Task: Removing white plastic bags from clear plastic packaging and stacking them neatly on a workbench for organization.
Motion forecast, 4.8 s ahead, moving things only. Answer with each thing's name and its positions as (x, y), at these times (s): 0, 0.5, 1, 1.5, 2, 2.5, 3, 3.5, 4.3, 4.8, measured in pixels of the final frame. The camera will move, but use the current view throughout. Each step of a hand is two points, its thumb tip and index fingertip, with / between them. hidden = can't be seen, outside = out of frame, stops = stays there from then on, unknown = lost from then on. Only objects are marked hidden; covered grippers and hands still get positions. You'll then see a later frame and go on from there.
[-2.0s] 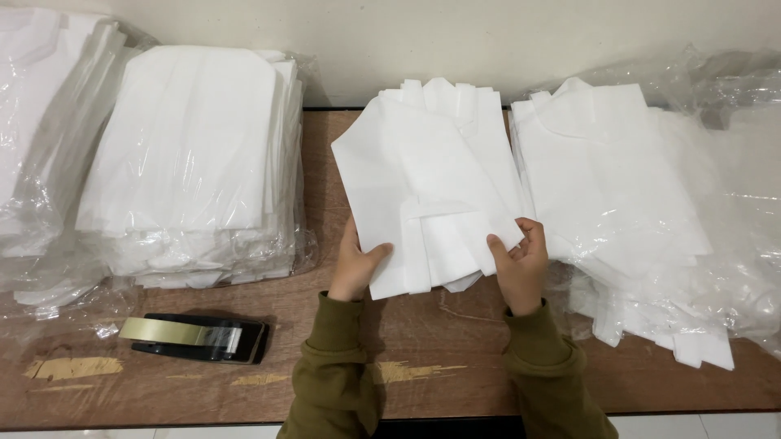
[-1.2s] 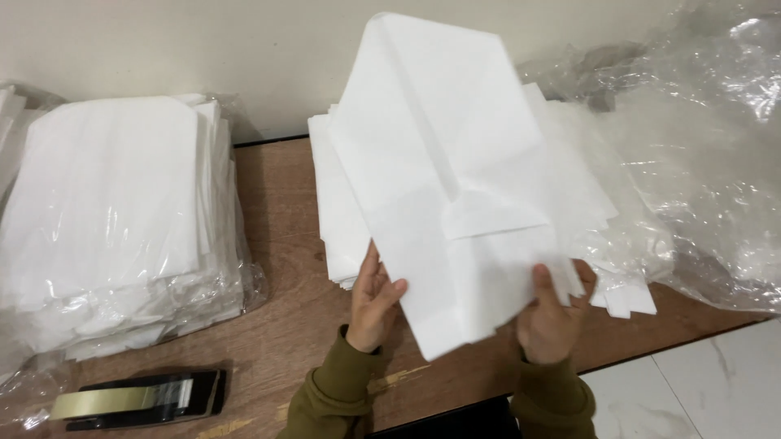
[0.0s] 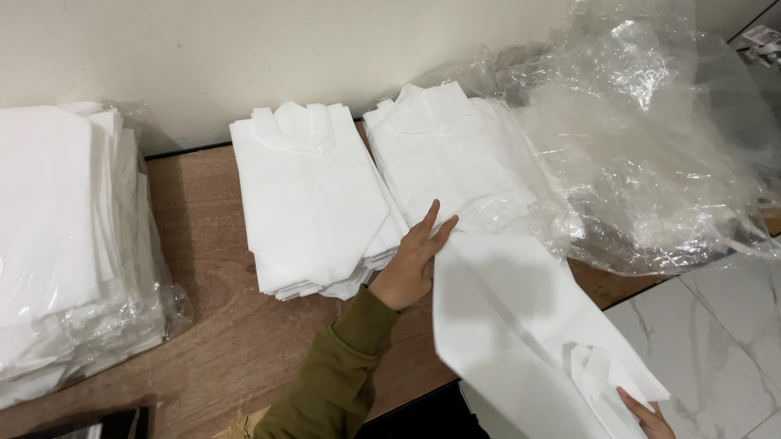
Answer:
white non-woven bag: (537, 335) (535, 304) (494, 231) (459, 177) (452, 176) (440, 169) (449, 163) (444, 159) (437, 160) (433, 168)
left hand: (429, 271)/(453, 220) (415, 285)/(475, 243) (430, 289)/(479, 258) (438, 302)/(477, 265) (432, 301)/(471, 259) (430, 300)/(466, 262) (433, 293)/(467, 255) (435, 293)/(466, 258) (431, 305)/(469, 264) (429, 312)/(465, 278)
right hand: (624, 410)/(621, 389) (596, 352)/(607, 332) (538, 270)/(556, 250) (501, 217)/(536, 216) (490, 240)/(514, 228) (463, 237)/(481, 222) (436, 237)/(436, 216) (437, 232)/(435, 223) (431, 238)/(423, 216) (478, 227)/(459, 204)

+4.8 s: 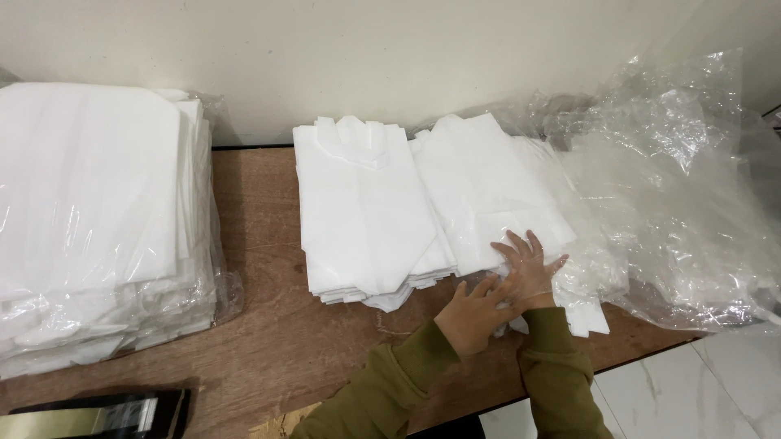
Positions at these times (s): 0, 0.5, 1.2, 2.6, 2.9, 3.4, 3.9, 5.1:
white non-woven bag: (492, 195) (512, 186) stops
white non-woven bag: (366, 205) (366, 205) (363, 216) (365, 201) (362, 197) (372, 232) (386, 227) (599, 381)
left hand: (484, 333)/(525, 304) (481, 308)/(512, 300) (339, 261)/(291, 249) (326, 251)/(300, 234) (323, 255)/(292, 238) (345, 266)/(311, 238) (385, 288)/(372, 232) (500, 287)/(535, 246)
right hand: (543, 257)/(522, 233) (536, 332)/(531, 323) (406, 257)/(419, 239) (417, 252)/(443, 230) (424, 249)/(438, 230) (427, 253)/(436, 229) (391, 292)/(407, 247) outside

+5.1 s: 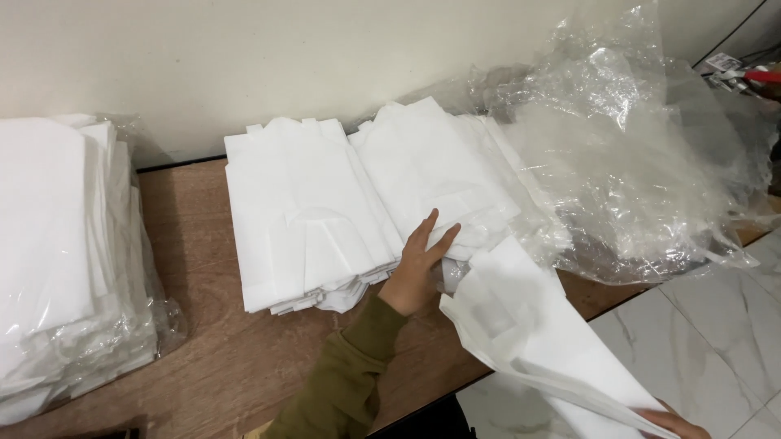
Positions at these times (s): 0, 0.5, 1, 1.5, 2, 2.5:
white non-woven bag: (555, 348) (545, 307) (502, 268) (452, 224) (431, 192) (429, 185)
left hand: (435, 274)/(459, 229) (416, 289)/(458, 231) (417, 288)/(468, 248) (424, 296)/(467, 254) (434, 306)/(462, 252) (418, 294)/(459, 250)
right hand: (648, 436)/(634, 405) (613, 395)/(606, 372) (555, 351)/(543, 323) (500, 284)/(484, 256) (478, 237)/(476, 203) (469, 238)/(483, 214)

